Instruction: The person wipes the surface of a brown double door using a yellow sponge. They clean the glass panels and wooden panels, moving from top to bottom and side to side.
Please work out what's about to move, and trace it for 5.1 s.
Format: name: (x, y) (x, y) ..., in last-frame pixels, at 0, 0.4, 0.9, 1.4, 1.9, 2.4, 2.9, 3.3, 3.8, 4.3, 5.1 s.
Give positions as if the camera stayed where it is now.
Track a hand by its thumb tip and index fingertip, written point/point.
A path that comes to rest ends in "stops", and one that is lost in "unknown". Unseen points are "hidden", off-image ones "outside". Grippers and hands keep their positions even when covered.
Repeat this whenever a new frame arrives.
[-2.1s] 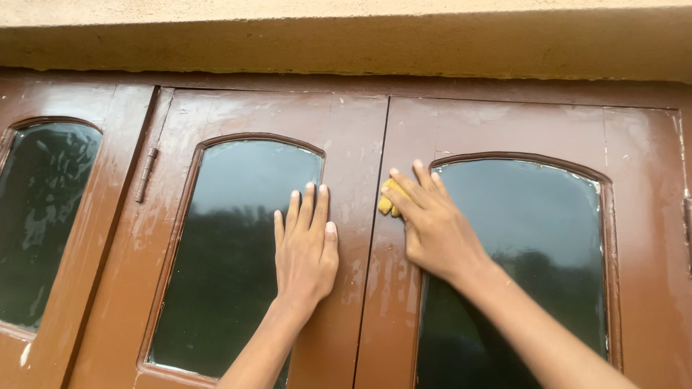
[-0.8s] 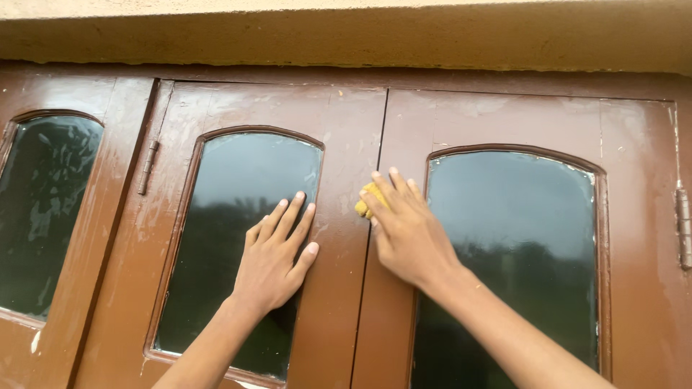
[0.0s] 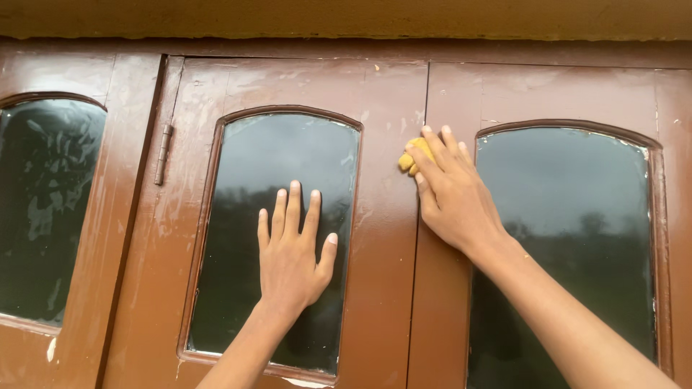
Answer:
yellow sponge: (416, 155) (376, 237) (368, 304) (515, 319) outside outside outside outside outside outside outside
left hand: (331, 237)/(313, 192) (322, 238)/(314, 196) (307, 275)/(306, 234) (352, 301)/(336, 258) (533, 354)/(523, 297) (536, 354)/(531, 300) (531, 372)/(511, 323) outside outside outside outside
right hand: (421, 184)/(408, 160) (402, 252)/(370, 236) (389, 322)/(357, 302) (538, 351)/(504, 315) (691, 343)/outside outside outside outside outside outside outside

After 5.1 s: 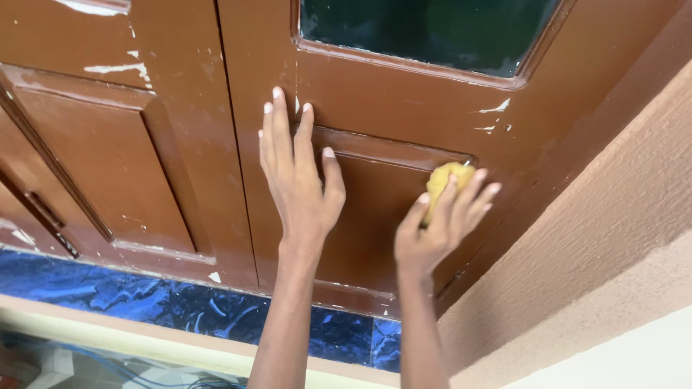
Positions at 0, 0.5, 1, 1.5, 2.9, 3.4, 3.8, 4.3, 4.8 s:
yellow sponge: (449, 185) (441, 195) (442, 179) (418, 167) (392, 194) (360, 195) (361, 196) (354, 200) (314, 209)
left hand: (323, 152)/(306, 107) (341, 174)/(331, 128) (327, 164)/(301, 118) (266, 144)/(260, 106) (278, 172)/(274, 128) (286, 166)/(278, 128) (291, 166)/(281, 126) (300, 167)/(281, 127) (272, 177)/(266, 143)
right hand: (430, 200)/(454, 176) (425, 202)/(456, 178) (417, 192)/(454, 177) (392, 174)/(428, 156) (369, 195)/(412, 187) (349, 198)/(377, 187) (351, 200)/(377, 186) (345, 213)/(367, 192) (308, 220)/(321, 197)

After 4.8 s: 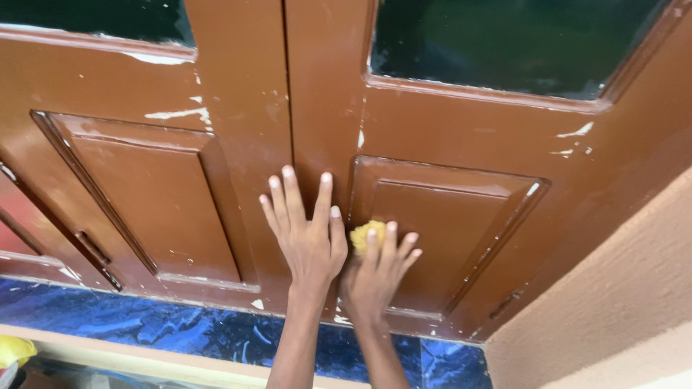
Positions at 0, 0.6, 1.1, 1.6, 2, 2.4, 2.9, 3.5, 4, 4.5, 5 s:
yellow sponge: (370, 238) (353, 250) (351, 311) (457, 312) (466, 295) (486, 270) (564, 246) (690, 110) outside outside hidden
left hand: (331, 210)/(326, 177) (299, 212)/(295, 180) (319, 236)/(306, 203) (369, 242)/(346, 214) (412, 236)/(411, 199) (429, 231)/(414, 195) (451, 222)/(437, 183) (573, 105)/(607, 14) outside unknown
right hand: (363, 248)/(377, 225) (350, 266)/(352, 246) (351, 327)/(347, 306) (447, 325)/(460, 302) (452, 294)/(470, 273) (471, 273)/(494, 247) (542, 258)/(583, 242) (666, 147)/outside outside unknown

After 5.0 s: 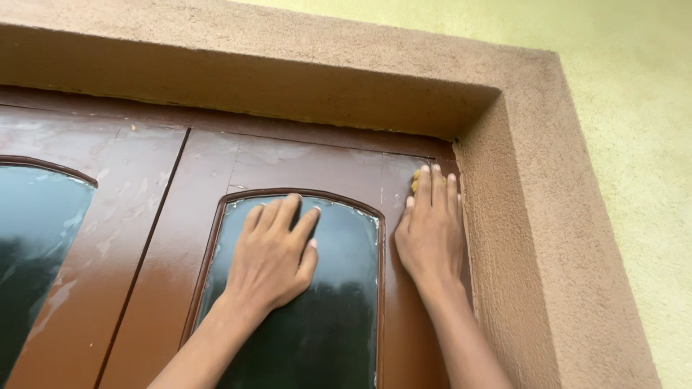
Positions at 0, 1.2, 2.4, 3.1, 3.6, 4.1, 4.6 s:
yellow sponge: (419, 182) (431, 191) (442, 274) (455, 353) outside outside outside
left hand: (312, 242)/(310, 206) (278, 228)/(278, 183) (285, 313)/(270, 261) outside/(280, 351) outside outside outside
right hand: (415, 199)/(429, 168) (439, 226)/(425, 184) (445, 304)/(437, 263) (447, 384)/(447, 344) outside outside outside

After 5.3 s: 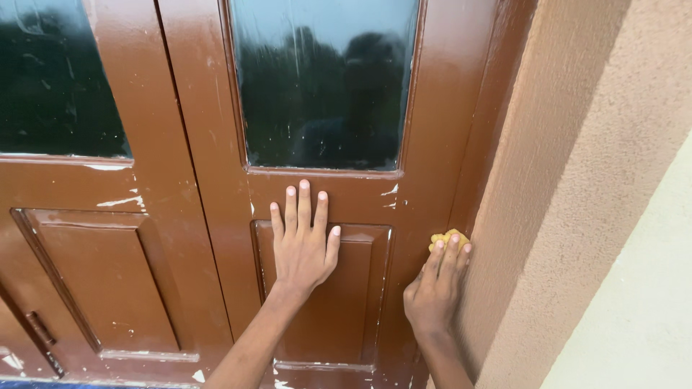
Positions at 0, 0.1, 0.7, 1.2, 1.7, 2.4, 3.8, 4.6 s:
yellow sponge: (449, 243) (449, 249) (430, 305) (427, 323) (426, 351) (375, 386) (349, 279) (331, 260)
left hand: (335, 228)/(320, 192) (335, 231)/(322, 195) (323, 277)/(309, 248) (326, 339)/(312, 307) (328, 369)/(308, 331) (272, 311)/(257, 277) (220, 273)/(209, 256) (222, 265)/(197, 241)
right hand: (432, 269)/(444, 243) (432, 273)/(443, 248) (417, 328)/(426, 302) (416, 360)/(419, 323) outside/(420, 349) (359, 385)/(384, 382) (331, 289)/(356, 271) (314, 270)/(342, 251)

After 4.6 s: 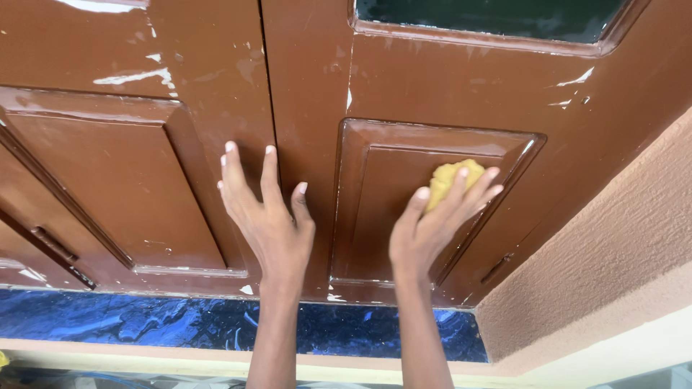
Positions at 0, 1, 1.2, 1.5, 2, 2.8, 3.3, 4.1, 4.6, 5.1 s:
yellow sponge: (454, 182) (444, 146) (521, 112) (549, 54) (489, 16) outside outside outside outside outside
left hand: (300, 184)/(269, 150) (340, 153)/(329, 102) (330, 145)/(326, 100) (320, 78)/outside (319, 38)/outside outside outside outside outside outside
right hand: (428, 194)/(469, 170) (432, 163)/(451, 126) (488, 128)/(549, 101) (504, 72)/(562, 16) (464, 45)/outside outside outside outside outside outside

